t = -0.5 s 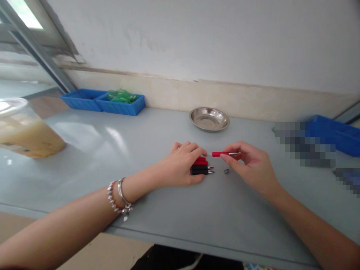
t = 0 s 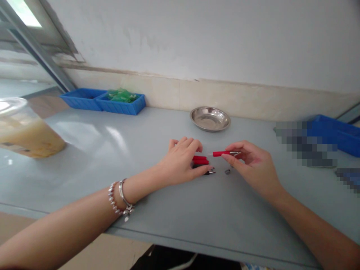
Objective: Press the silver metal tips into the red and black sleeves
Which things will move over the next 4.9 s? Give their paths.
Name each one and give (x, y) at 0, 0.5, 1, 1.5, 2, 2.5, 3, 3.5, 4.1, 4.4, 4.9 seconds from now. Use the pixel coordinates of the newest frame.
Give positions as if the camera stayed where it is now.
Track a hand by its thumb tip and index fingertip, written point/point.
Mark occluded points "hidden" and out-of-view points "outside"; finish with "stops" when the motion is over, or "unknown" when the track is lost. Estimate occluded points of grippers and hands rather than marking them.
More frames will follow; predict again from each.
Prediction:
red sleeve: (221, 154) (216, 157) (216, 157) (216, 156) (216, 155) (214, 157) (213, 156) (213, 154) (196, 150) (197, 153) (195, 154)
silver metal tip: (235, 153) (230, 157) (226, 157) (228, 157) (230, 156) (228, 157) (226, 157) (225, 156) (233, 153) (230, 157) (231, 157)
left hand: (211, 169)/(201, 154) (209, 159)/(208, 157) (206, 156)/(208, 158) (206, 156)/(208, 157) (206, 156)/(208, 156) (210, 161)/(210, 157) (208, 158)/(210, 158) (206, 153)/(207, 156) (193, 149)/(192, 150) (195, 151)/(195, 150) (200, 155)/(199, 155)
right hand: (223, 156)/(226, 152) (220, 159)/(224, 157) (225, 158)/(230, 159) (226, 155)/(229, 152) (226, 157)/(227, 154) (227, 157)/(227, 155) (222, 161)/(224, 157) (226, 159)/(225, 157) (233, 154)/(228, 154) (228, 156)/(228, 159) (229, 157)/(227, 160)

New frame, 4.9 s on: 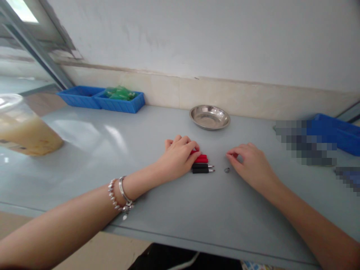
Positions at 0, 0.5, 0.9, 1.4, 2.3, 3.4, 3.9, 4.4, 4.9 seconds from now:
black sleeve: (200, 171) (200, 171) (200, 171) (200, 171) (201, 172) (202, 179) stops
silver metal tip: (211, 170) (211, 170) (211, 170) (211, 170) (212, 173) (214, 179) stops
black sleeve: (200, 166) (200, 166) (200, 166) (200, 166) (200, 166) (210, 155) stops
silver metal tip: (211, 167) (211, 167) (211, 167) (211, 167) hidden (223, 154) hidden hidden hidden
left hand: (199, 153)/(198, 153) (199, 153)/(198, 153) (199, 154)/(198, 153) (200, 153)/(197, 153) (200, 154)/(197, 153) (208, 161)/(206, 158) (208, 159)/(207, 156) stops
right hand: (228, 155)/(226, 159) (228, 157)/(226, 156) (229, 159)/(225, 158) (209, 180)/(206, 167) (211, 174)/(210, 174) (221, 157)/(222, 154) (222, 153)/(221, 161) (220, 158)/(221, 163) (220, 155)/(220, 159)

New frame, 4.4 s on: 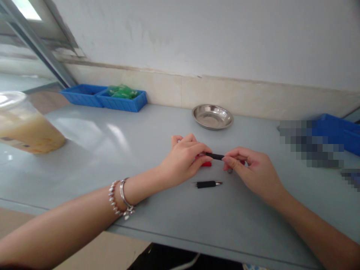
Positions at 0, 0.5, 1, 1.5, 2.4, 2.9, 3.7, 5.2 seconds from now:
black sleeve: (215, 156) (216, 155) (216, 155) (217, 155) (216, 155) (216, 154) (199, 138) (198, 148)
silver metal tip: hidden hidden (228, 156) (230, 156) (228, 157) (227, 157) (241, 147) (248, 158)
left hand: (210, 157)/(210, 157) (211, 157)/(210, 156) (210, 156)/(211, 155) (210, 156)/(210, 155) (208, 150)/(202, 163) (208, 149)/(201, 162) (194, 138)/(190, 143) (191, 136)/(192, 142)
right hand: (223, 158)/(224, 163) (224, 155)/(223, 159) (222, 159)/(226, 154) (225, 158)/(227, 156) (228, 161)/(226, 161) (227, 161)/(226, 160) (238, 150)/(236, 147) (250, 153)/(251, 149)

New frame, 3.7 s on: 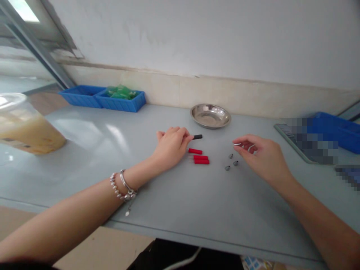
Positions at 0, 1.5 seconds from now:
black sleeve: (197, 137) (196, 146)
silver metal tip: (237, 145) (244, 158)
right hand: (235, 148)/(233, 145) (247, 151)/(248, 147)

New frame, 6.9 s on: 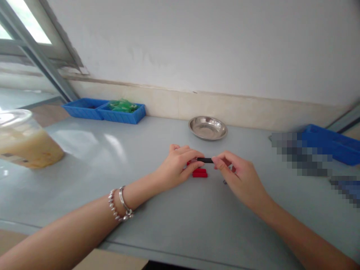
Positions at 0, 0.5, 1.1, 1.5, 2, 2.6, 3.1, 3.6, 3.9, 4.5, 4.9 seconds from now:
black sleeve: (205, 160) (207, 161) (208, 159) (207, 158) (207, 158) (207, 159) (199, 149) (192, 148) (192, 151) (192, 155) (193, 155)
silver metal tip: hidden hidden hidden (217, 159) hidden hidden (224, 157) (231, 157) (232, 160) (231, 165) (230, 163)
left hand: (202, 164)/(205, 161) (202, 163)/(204, 162) (202, 160)/(203, 161) (201, 159)/(202, 160) (200, 159)/(203, 159) (200, 160)/(203, 159) (195, 152)/(197, 151) (187, 149)/(189, 149) (188, 151)/(189, 152) (189, 152)/(191, 152) (191, 154)/(192, 154)
right hand: (214, 158)/(215, 168) (216, 157)/(221, 176) (216, 158)/(221, 174) (214, 161)/(216, 163) (215, 159)/(217, 168) (216, 158)/(218, 169) (221, 160)/(224, 161) (231, 158)/(231, 158) (235, 164)/(232, 163) (232, 167)/(229, 170) (230, 165)/(229, 168)

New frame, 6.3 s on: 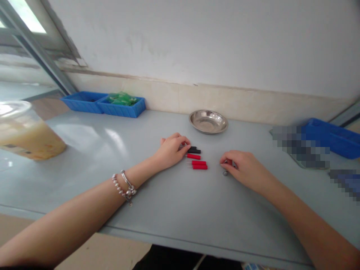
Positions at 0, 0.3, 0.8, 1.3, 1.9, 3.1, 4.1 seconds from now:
red sleeve: (200, 167) (200, 167) (200, 167) (200, 167) (200, 169) (209, 160) (207, 159)
silver metal tip: (225, 173) (225, 173) (225, 173) (225, 170) hidden (218, 160) (220, 160)
left hand: (190, 146)/(190, 147) (190, 146)/(190, 146) (200, 162)/(196, 155) (200, 170)/(197, 165) (201, 173)/(197, 167) (207, 163)/(206, 162) (205, 162)/(204, 161)
right hand: (224, 164)/(221, 167) (224, 164)/(221, 165) (219, 174)/(219, 166) (224, 173)/(221, 176) (224, 172)/(223, 178) (221, 160)/(220, 163) (218, 165)/(216, 163)

